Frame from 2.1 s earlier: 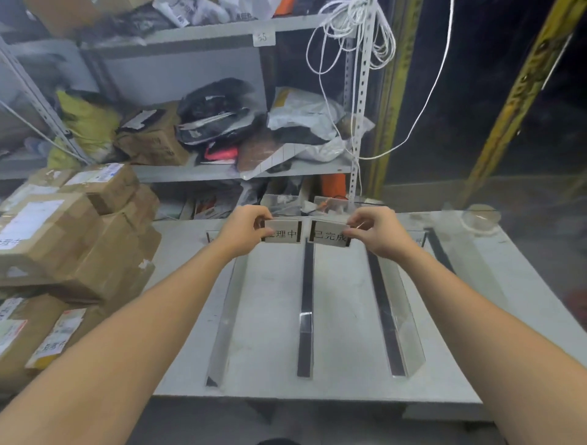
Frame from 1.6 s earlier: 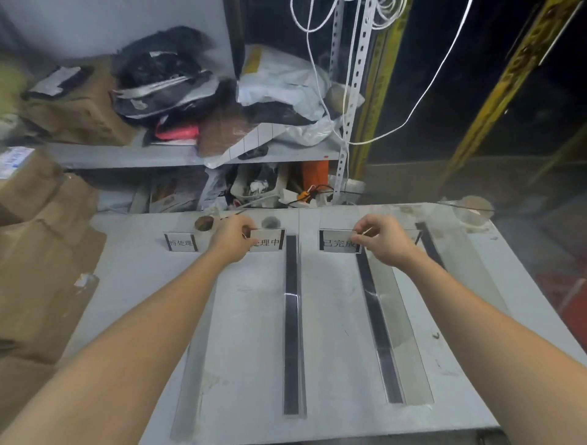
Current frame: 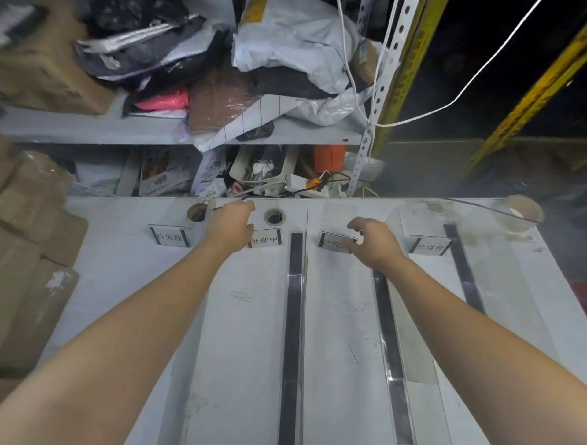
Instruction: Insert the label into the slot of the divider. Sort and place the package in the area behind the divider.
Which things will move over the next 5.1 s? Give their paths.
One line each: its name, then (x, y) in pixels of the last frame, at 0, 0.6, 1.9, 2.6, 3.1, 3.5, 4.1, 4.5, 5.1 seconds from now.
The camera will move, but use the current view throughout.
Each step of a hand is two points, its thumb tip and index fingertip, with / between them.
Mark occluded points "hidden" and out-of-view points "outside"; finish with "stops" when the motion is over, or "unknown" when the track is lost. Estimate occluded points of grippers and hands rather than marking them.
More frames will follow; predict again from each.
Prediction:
cardboard box with long white 处理中 label: outside outside outside outside outside outside (207, 348) (249, 301) (255, 292)
left hand: (250, 222)/(251, 207) (178, 315)/(158, 276) outside outside outside outside (139, 407)/(146, 350) (217, 319)/(212, 300) (234, 325)/(228, 294)
right hand: (343, 240)/(348, 227) (326, 305)/(324, 264) outside outside outside outside (190, 414)/(230, 367) (249, 329)/(264, 311) (259, 319)/(272, 299)

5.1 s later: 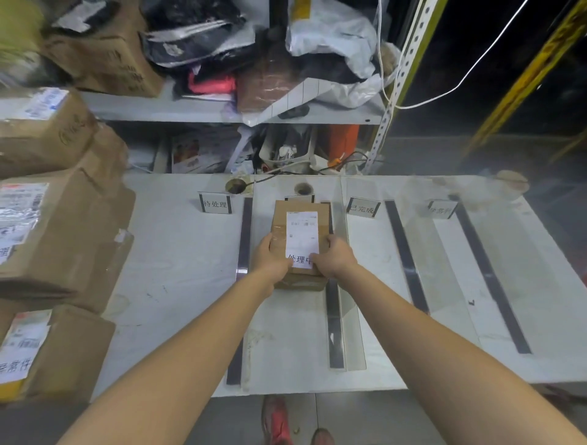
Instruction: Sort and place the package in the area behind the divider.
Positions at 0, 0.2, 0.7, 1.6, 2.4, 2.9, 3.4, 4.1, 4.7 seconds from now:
cardboard box with long white 处理中 label: (301, 242) (301, 245) (289, 258) stops
处理中 box with blue-marked shipping label: outside outside outside outside outside outside outside outside (268, 221)
left hand: (292, 261)/(282, 238) (290, 253)/(276, 226) (219, 252)/(186, 206) outside outside outside outside outside (244, 252)/(237, 211)
right hand: (313, 255)/(321, 242) (319, 244)/(326, 227) (306, 241)/(306, 204) outside outside outside outside outside (259, 260)/(278, 224)

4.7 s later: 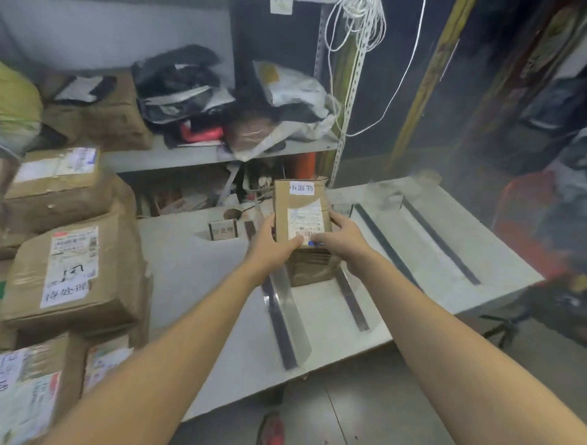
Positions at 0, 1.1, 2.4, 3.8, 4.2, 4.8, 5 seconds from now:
small taped 待处理 box: (57, 186) (57, 186) (57, 186) (116, 160) (200, 209) (220, 253) (223, 253)
left hand: (301, 236)/(284, 212) (296, 225)/(271, 207) outside (89, 174)/(82, 169) (189, 221)/(177, 221) (213, 269)/(201, 268) (216, 269)/(205, 267)
right hand: (313, 239)/(316, 214) (316, 216)/(314, 199) (73, 205)/(87, 190) (108, 175)/(123, 161) (207, 221)/(214, 205) (228, 267)/(234, 251) (231, 268)/(239, 254)

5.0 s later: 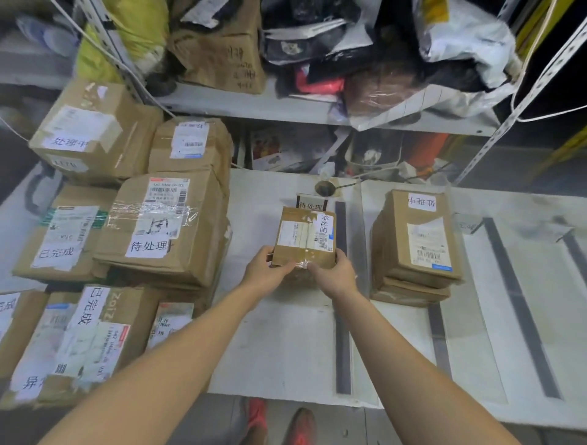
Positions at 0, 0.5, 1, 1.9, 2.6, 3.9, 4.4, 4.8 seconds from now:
small taped 待处理 box: (305, 240) (310, 244) (302, 270) stops
large taped 待处理 box: (163, 226) (163, 226) (163, 226) (161, 229) (171, 227) (318, 222) stops
left hand: (295, 259)/(284, 251) (296, 255)/(286, 237) (228, 222)/(215, 190) (103, 234)/(100, 207) (128, 242)/(116, 206) (309, 242)/(287, 205) (307, 236)/(281, 201) (285, 221)/(265, 183)
right hand: (311, 264)/(323, 248) (314, 259)/(323, 241) (271, 227)/(281, 179) (157, 238)/(185, 198) (154, 251)/(185, 234) (327, 246)/(347, 224) (338, 244)/(365, 222) (339, 228)/(366, 192)

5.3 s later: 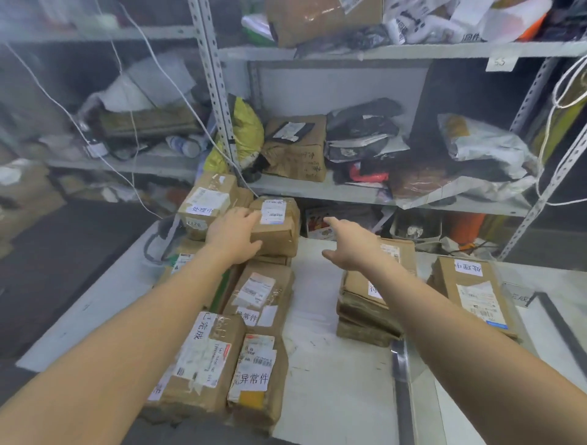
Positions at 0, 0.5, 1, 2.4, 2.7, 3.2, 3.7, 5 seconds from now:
narrow 处理中 box with torn label: (207, 204) (207, 204) (208, 200) (480, 274) (492, 283) (484, 280) stops
已完成 box with green tape: (188, 266) (188, 266) (188, 266) (188, 266) (188, 266) (188, 266) (188, 266) (200, 278)
left hand: (264, 238)/(260, 209) (187, 202)/(182, 186) (194, 203)/(190, 193) (479, 306)/(464, 266) (500, 303)/(480, 273) (501, 295)/(477, 269) (420, 312)/(393, 262) (160, 273)/(145, 263)
right hand: (322, 250)/(325, 215) (236, 217)/(244, 191) (197, 202)/(217, 199) (491, 313)/(497, 293) (517, 310)/(518, 292) (524, 299)/(525, 285) (484, 292)/(467, 251) (207, 275)/(221, 250)

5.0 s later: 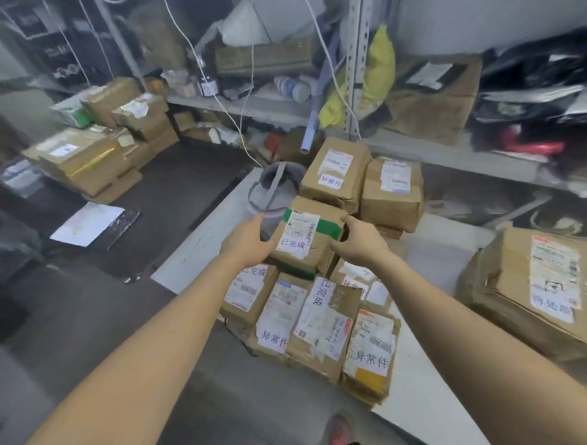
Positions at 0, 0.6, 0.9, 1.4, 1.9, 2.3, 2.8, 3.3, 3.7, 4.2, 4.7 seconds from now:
已完成 box with green tape: (307, 239) (307, 238) (310, 230) (399, 220) outside outside outside outside outside outside outside
left hand: (284, 232)/(266, 217) (291, 238)/(288, 224) (294, 229)/(291, 214) (384, 227)/(375, 191) outside outside outside outside outside outside outside/(558, 236)
right hand: (329, 242)/(341, 215) (301, 239)/(317, 234) (305, 235)/(327, 227) (401, 238)/(461, 224) outside outside outside outside outside outside outside

